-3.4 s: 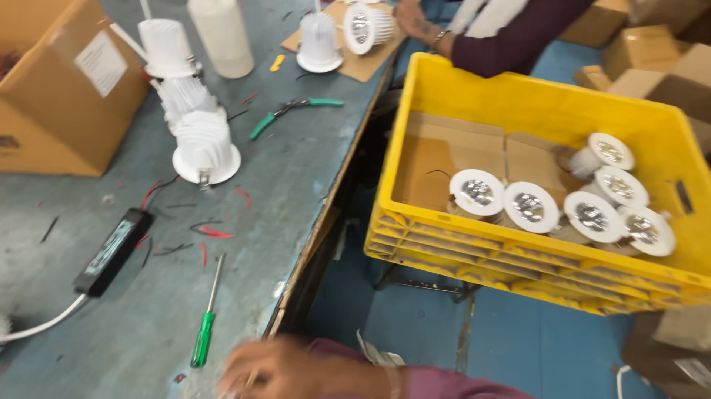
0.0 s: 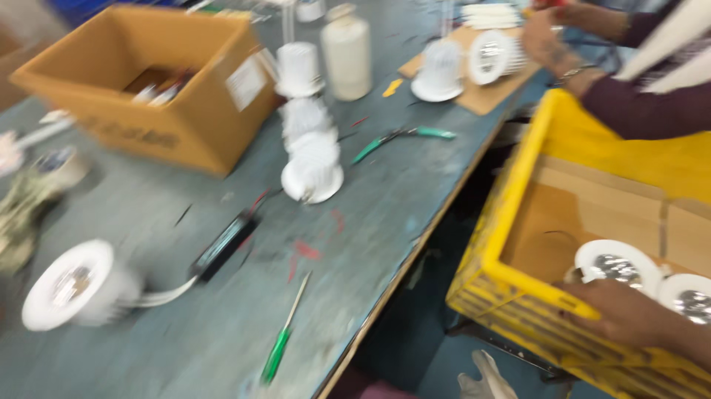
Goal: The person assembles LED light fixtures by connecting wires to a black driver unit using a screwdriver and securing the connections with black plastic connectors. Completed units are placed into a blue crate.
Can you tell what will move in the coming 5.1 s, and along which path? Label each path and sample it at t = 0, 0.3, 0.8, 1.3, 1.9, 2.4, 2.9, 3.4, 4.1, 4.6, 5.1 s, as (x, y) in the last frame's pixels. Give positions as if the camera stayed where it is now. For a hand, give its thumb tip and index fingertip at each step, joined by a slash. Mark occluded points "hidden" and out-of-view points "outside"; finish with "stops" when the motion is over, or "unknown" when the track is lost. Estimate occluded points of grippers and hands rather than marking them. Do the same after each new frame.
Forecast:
brown Fulham cardboard box: (156, 89) (156, 89) (176, 112) (175, 109) (173, 107) (119, 109) (114, 115) (116, 110) (173, 131) (156, 124) (105, 102)
left hand: (207, 389)/(200, 385) outside outside outside outside outside outside outside outside outside outside
right hand: (563, 314)/(554, 290) (452, 250)/(451, 226) (131, 132)/(96, 88) unknown

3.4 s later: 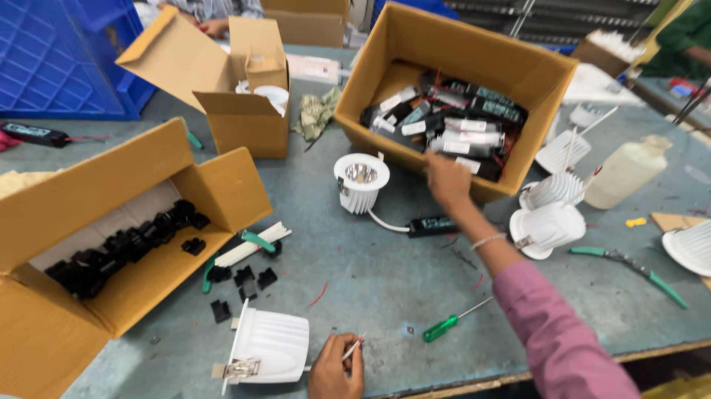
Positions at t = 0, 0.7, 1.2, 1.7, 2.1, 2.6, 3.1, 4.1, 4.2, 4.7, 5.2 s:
brown Fulham cardboard box: (455, 100) (454, 130) (447, 120) (465, 93) (465, 111) (456, 117) (470, 195) stops
black LED driver: hidden hidden hidden hidden hidden hidden hidden hidden (406, 196) (416, 364) (415, 365)
left hand: (357, 347)/(355, 344) (358, 369)/(357, 365) (356, 371)/(357, 367) (353, 347)/(350, 342) (350, 337)/(349, 331) (352, 341)/(348, 339) (354, 345)/(351, 340) (358, 338)/(355, 335) (356, 338)/(354, 335) (352, 357)/(352, 355) (357, 362)/(356, 357)
right hand: (426, 168)/(430, 160) (447, 140)/(469, 102) (456, 124)/(472, 92) (446, 143)/(444, 142) (428, 177)/(431, 176) (423, 203)/(421, 195) (440, 192)/(438, 188) (399, 201)/(384, 187) (406, 204)/(392, 190) (438, 365)/(429, 346) (451, 341)/(438, 324)

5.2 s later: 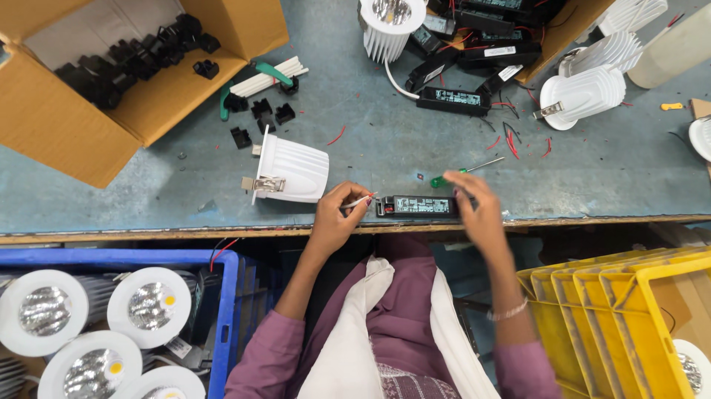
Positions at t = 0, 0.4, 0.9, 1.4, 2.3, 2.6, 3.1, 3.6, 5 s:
white downlight with spring clips: (291, 170) (290, 172) (309, 178) stops
green-handled screwdriver: (463, 172) (485, 142) (507, 194) (484, 194) (490, 200) (479, 203) (482, 207) (479, 207) (481, 202)
left hand: (367, 201)/(366, 197) (371, 201)/(370, 198) (385, 205)/(383, 202) (384, 211)/(385, 203) (386, 211)/(387, 201) (386, 212)/(387, 202) stops
right hand: (454, 193)/(445, 178) (470, 149)/(480, 136) (529, 169)/(500, 209) (495, 174)/(481, 200) (498, 174)/(487, 211) (481, 178)/(480, 212) (488, 185)/(482, 215) (483, 188)/(483, 216) (480, 182)/(482, 211)

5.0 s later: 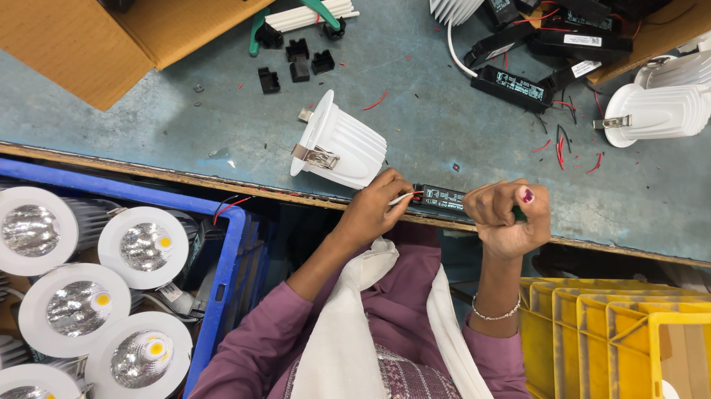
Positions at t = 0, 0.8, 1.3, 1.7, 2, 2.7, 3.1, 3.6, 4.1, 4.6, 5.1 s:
green-handled screwdriver: (519, 213) (536, 217) (528, 214) (508, 206) (508, 206) (506, 211) (502, 212) (497, 213) (494, 214) (499, 214) (547, 195)
right hand: (528, 193)/(517, 222) (552, 195)/(528, 219) (542, 194)/(523, 219) (514, 186)/(507, 214) (513, 185)/(506, 213) (510, 189)/(504, 218) (504, 192)/(500, 220) (498, 191)/(496, 218) (496, 191)/(493, 218) (501, 192)/(496, 218) (557, 169)/(532, 201)

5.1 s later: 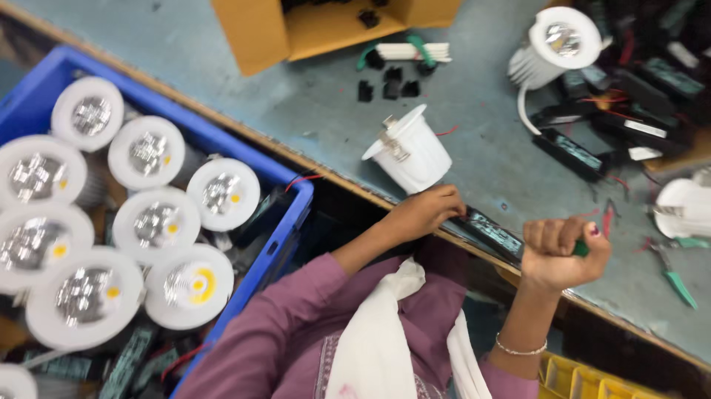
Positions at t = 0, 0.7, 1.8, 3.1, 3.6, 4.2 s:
black LED driver: (492, 235) (492, 235) (492, 235) (492, 235) (472, 226) (471, 223)
green-handled screwdriver: (579, 247) (525, 188) (522, 189) (531, 190) stops
green-handled wire cutter: (396, 48) (396, 48) (399, 47) (618, 264) outside hidden
left hand: (449, 215)/(455, 212) (435, 206)/(440, 201) (364, 66)/(361, 55) (517, 234)/(509, 202) (433, 212)/(441, 196) (436, 211)/(438, 204)
right hand: (593, 228)/(564, 254) (544, 194)/(552, 190) (518, 199)/(529, 188) (618, 295)/(627, 269) outside (421, 122)/(413, 104)

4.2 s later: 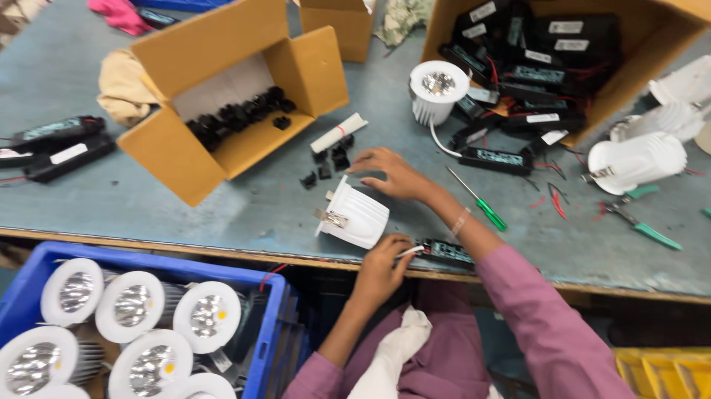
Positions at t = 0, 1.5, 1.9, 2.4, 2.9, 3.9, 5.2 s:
black LED driver: (448, 253) (449, 256) (467, 261) (467, 261) (463, 263) (457, 263) (457, 263)
black plastic connector cap: hidden (445, 223) (432, 251) (433, 249) (432, 253) (429, 256) (427, 255)
left hand: (411, 255)/(409, 247) (415, 256)/(414, 251) (416, 256)/(414, 251) (415, 255)/(414, 251) (414, 257)/(414, 251) (442, 268)/(431, 250) (441, 267)/(429, 241)
right hand: (364, 184)/(351, 173) (444, 236)/(441, 210) (435, 265)/(431, 235) (434, 262)/(434, 235) (434, 265)/(438, 243) (448, 271)/(462, 247) (448, 276)/(465, 251)

